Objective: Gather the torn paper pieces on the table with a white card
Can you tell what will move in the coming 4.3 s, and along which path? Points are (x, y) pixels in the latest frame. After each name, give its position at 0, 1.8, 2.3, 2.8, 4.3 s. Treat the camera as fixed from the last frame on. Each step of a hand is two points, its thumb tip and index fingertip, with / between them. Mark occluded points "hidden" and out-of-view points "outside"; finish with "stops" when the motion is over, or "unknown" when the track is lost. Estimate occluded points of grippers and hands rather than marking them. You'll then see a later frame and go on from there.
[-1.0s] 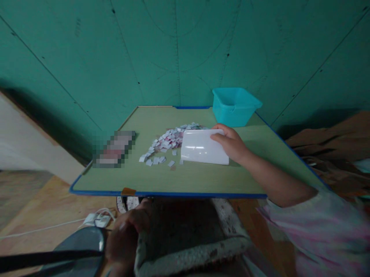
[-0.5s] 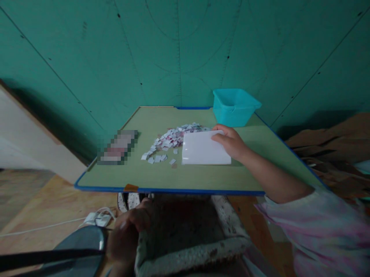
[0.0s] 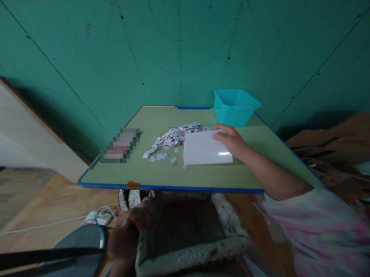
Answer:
white glossy card: (207, 148) (205, 137) (207, 141) (196, 146) (189, 167)
right hand: (212, 136)/(213, 136) (214, 128)/(215, 128) (215, 132)/(215, 132) (205, 141)/(205, 140) (197, 157)/(197, 157)

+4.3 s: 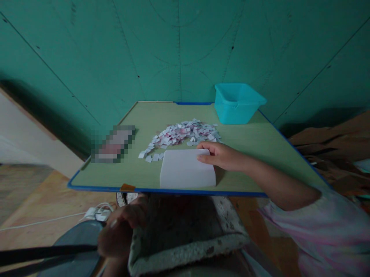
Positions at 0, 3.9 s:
white glossy card: (187, 168) (193, 146)
pile of torn paper pieces: (177, 135) (165, 140)
right hand: (196, 159)/(197, 158) (202, 138)/(203, 138)

